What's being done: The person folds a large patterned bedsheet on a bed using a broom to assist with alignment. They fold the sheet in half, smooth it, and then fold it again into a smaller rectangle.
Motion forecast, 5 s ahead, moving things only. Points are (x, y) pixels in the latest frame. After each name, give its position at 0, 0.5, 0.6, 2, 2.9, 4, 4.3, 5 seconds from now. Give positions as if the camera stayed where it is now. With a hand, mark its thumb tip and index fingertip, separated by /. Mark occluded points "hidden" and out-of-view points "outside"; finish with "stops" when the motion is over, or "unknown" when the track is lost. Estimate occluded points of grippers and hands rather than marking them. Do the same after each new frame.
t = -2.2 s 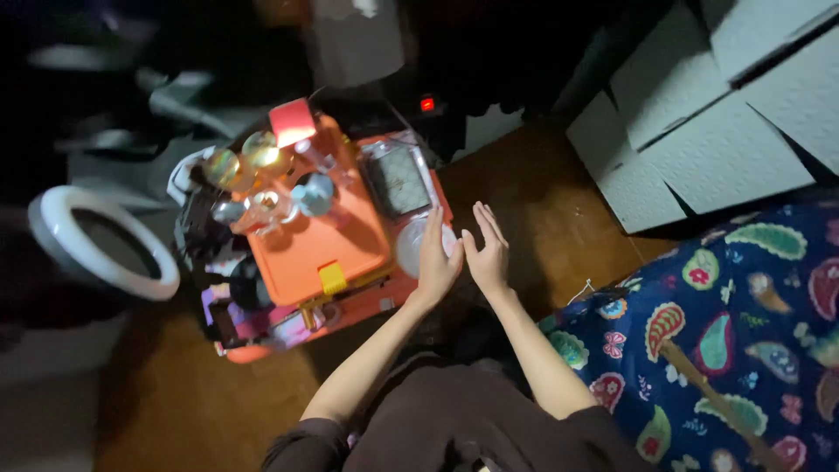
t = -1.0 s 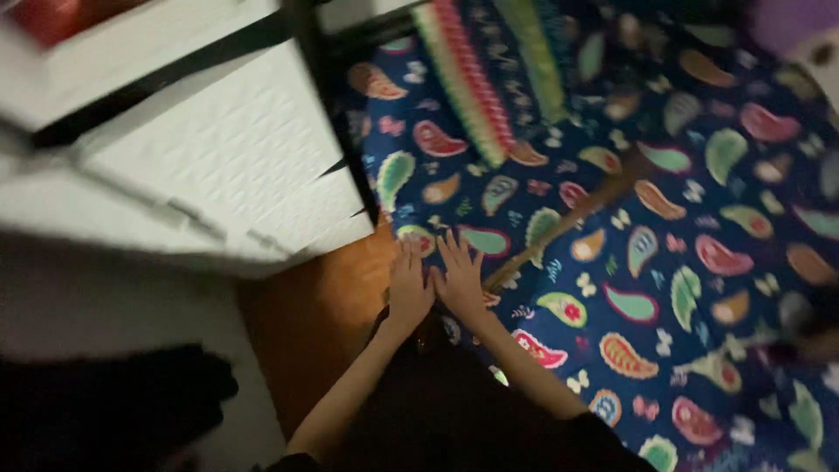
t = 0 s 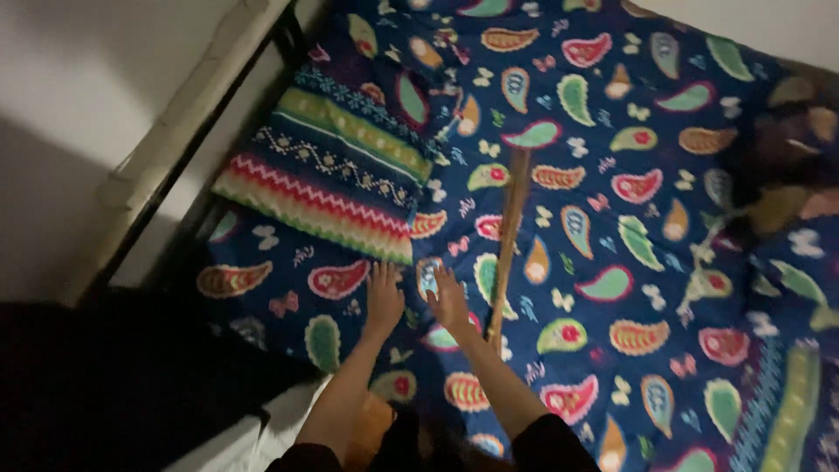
brown stick broom: (507, 249) (507, 249) (507, 249) (508, 317) (647, 385) (666, 399) stops
navy paisley pillow with stripes: (359, 126) (359, 126) (360, 122) (423, 265) (423, 243) (451, 326) (462, 317) (438, 313)
left hand: (401, 288)/(392, 259) (402, 257)/(405, 239) (405, 249)/(409, 238) (496, 333)/(494, 306) (504, 299)/(506, 297) (490, 408)/(487, 406) (497, 412)/(491, 411) (458, 386)/(453, 384)
right hand: (426, 291)/(432, 267) (416, 269)/(421, 256) (415, 260)/(415, 262) (497, 325)/(504, 324) (586, 410)/(620, 417) (626, 349)/(625, 352) (613, 346)/(646, 343) (599, 314)/(601, 313)

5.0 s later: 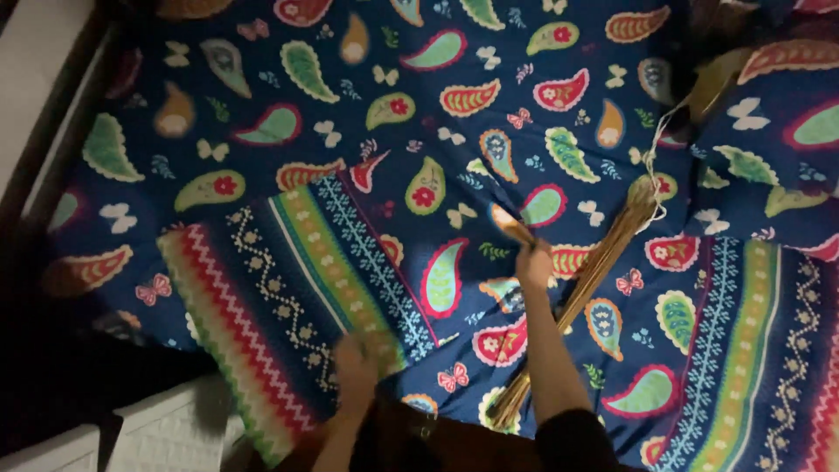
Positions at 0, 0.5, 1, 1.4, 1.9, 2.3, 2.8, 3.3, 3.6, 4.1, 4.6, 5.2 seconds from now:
brown stick broom: (579, 299) (579, 299) (579, 299) (579, 299) (607, 332) (650, 289) (567, 259) (577, 257) (623, 257) (645, 298) (513, 327) (468, 382)
navy paisley pillow with stripes: (354, 269) (358, 278) (420, 234) (432, 219) (429, 227) (427, 224) (430, 227) (423, 214) (450, 233) (460, 265) (456, 275) (459, 280)
left hand: (371, 338)/(369, 338) (218, 364)/(227, 380) (228, 269)/(237, 269) (369, 294)/(367, 288) (388, 328)/(385, 314) (418, 297)/(416, 273) (409, 299)/(414, 309) (428, 306)/(426, 313) (473, 304)/(467, 309) (462, 378)/(460, 375) (439, 386)/(442, 379) (466, 374)/(450, 354)
right hand: (528, 243)/(531, 241) (518, 229)/(531, 242) (602, 244)/(604, 256) (563, 323)/(562, 331) (546, 350)/(548, 351) (566, 327)/(573, 338) (533, 318)/(542, 318) (554, 323)/(561, 313) (578, 308)/(582, 309) (589, 318)/(598, 323) (530, 358)/(530, 339) (501, 368)/(500, 354)

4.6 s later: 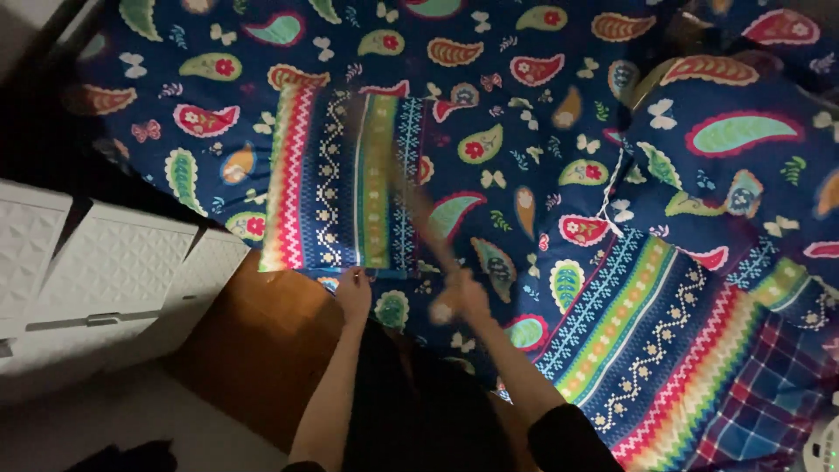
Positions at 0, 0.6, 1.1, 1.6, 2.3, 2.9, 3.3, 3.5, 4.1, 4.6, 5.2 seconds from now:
brown stick broom: (422, 223) (367, 242) (400, 223) (501, 205) (490, 202) (433, 172) (343, 219) (498, 213) (446, 216) (379, 306) (438, 243)
left hand: (359, 269)/(363, 266) (378, 256)/(371, 240) (369, 260)/(364, 242) (367, 260)/(359, 241) (357, 260)/(351, 240) (345, 261)/(337, 243) (344, 263)/(333, 244) (340, 268)/(333, 251) (355, 275)/(346, 255) (372, 278)/(367, 258) (377, 281)/(372, 261)
right hand: (450, 285)/(457, 271) (420, 280)/(423, 270) (422, 251)/(425, 242) (483, 214)/(489, 223) (474, 208)/(477, 220) (423, 197)/(430, 202) (395, 254)/(399, 240) (479, 245)/(489, 246) (450, 269)/(457, 263) (407, 319)/(406, 307) (454, 280)/(473, 269)

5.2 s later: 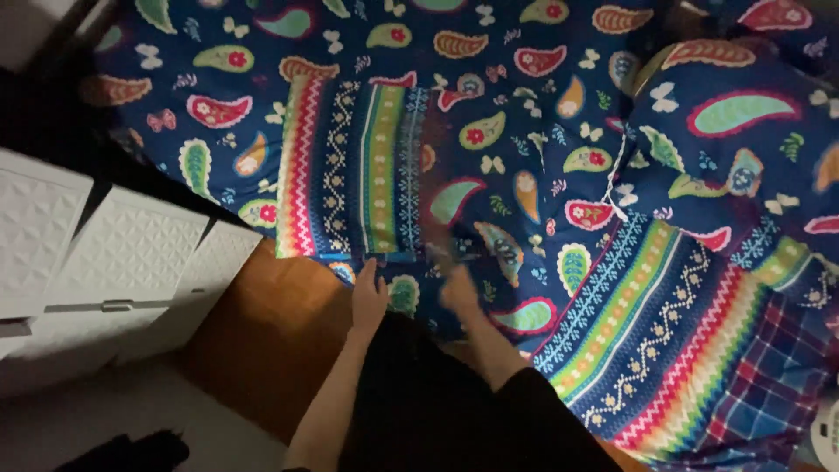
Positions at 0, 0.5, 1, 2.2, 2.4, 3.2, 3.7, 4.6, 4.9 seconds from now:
brown stick broom: (439, 236) (510, 225) (406, 228) (386, 218) (457, 190) (471, 163) (361, 207) (428, 151) (370, 190)
left hand: (379, 275)/(373, 255) (377, 268)/(371, 250) (382, 269)/(376, 250) (377, 258)/(374, 238) (375, 258)/(370, 239) (359, 254)/(349, 236) (353, 248)/(345, 230) (340, 262)/(333, 245) (346, 265)/(336, 249)
right hand: (454, 276)/(473, 265) (478, 267)/(488, 263) (434, 267)/(440, 254) (414, 251)/(419, 250) (451, 230)/(460, 222) (455, 183)/(462, 177) (394, 236)/(393, 220) (416, 167)/(432, 163) (386, 220)/(386, 210)

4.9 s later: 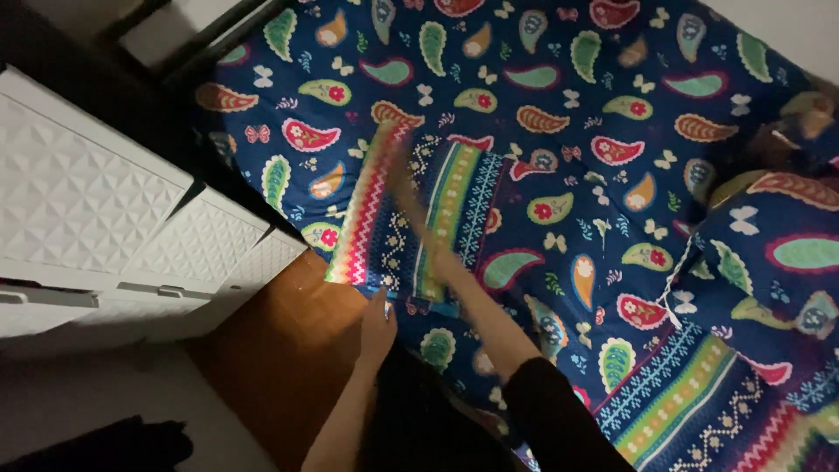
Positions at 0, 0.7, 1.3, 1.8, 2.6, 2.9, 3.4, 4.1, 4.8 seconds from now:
brown stick broom: (422, 229) (468, 284) (551, 316) (546, 290) (555, 288) (408, 287) (447, 290) (423, 269) (423, 251)
left hand: (391, 302)/(385, 284) (416, 301)/(413, 280) (441, 313)/(441, 294) (429, 306)/(427, 286) (416, 301)/(416, 281) (414, 306)/(412, 285) (425, 305)/(424, 285) (435, 291)/(436, 270) (408, 290)/(407, 271)
right hand: (431, 261)/(433, 252) (467, 326)/(472, 313) (508, 337)/(516, 343) (500, 323)/(515, 328) (507, 315)/(515, 321) (433, 336)/(443, 335) (449, 335)/(455, 311) (435, 312)/(440, 307) (431, 281)/(434, 274)

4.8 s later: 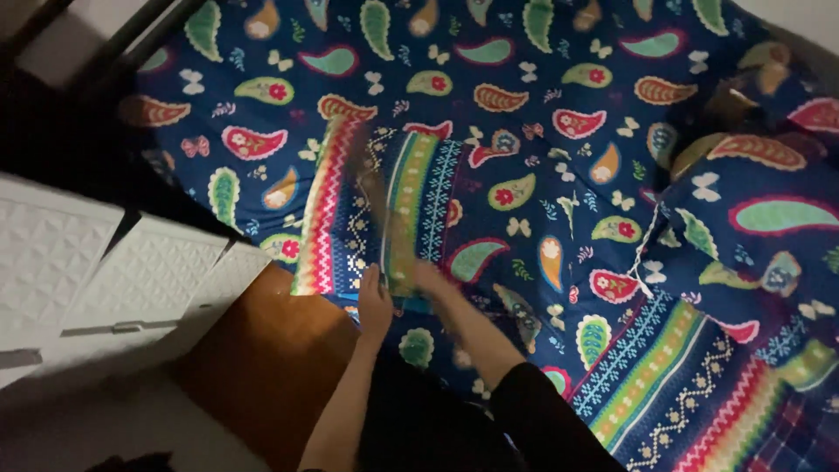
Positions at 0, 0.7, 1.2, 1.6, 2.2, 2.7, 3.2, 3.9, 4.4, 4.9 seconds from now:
brown stick broom: (397, 236) (354, 262) (511, 249) (419, 272) (388, 277) (438, 284) (546, 264) (510, 241) (489, 223) (384, 230)
navy paisley pillow with stripes: (430, 223) (426, 220) (434, 222) (426, 211) (436, 209) (436, 206) (440, 218) (431, 219) (430, 223) (438, 229)
left hand: (382, 282)/(379, 262) (359, 296)/(354, 275) (368, 310)/(362, 290) (386, 305)/(382, 286) (412, 301)/(411, 280) (422, 298)/(423, 278) (433, 293)/(435, 271) (406, 284)/(406, 265) (385, 292)/(384, 269) (370, 300)/(366, 280)
right hand: (409, 266)/(412, 258) (379, 282)/(388, 280) (488, 283)/(495, 286) (437, 317)/(445, 308) (425, 323)/(431, 312) (448, 313)/(456, 316) (523, 286)/(519, 294) (494, 242)/(503, 247) (475, 246)/(478, 246) (415, 267)/(416, 260)

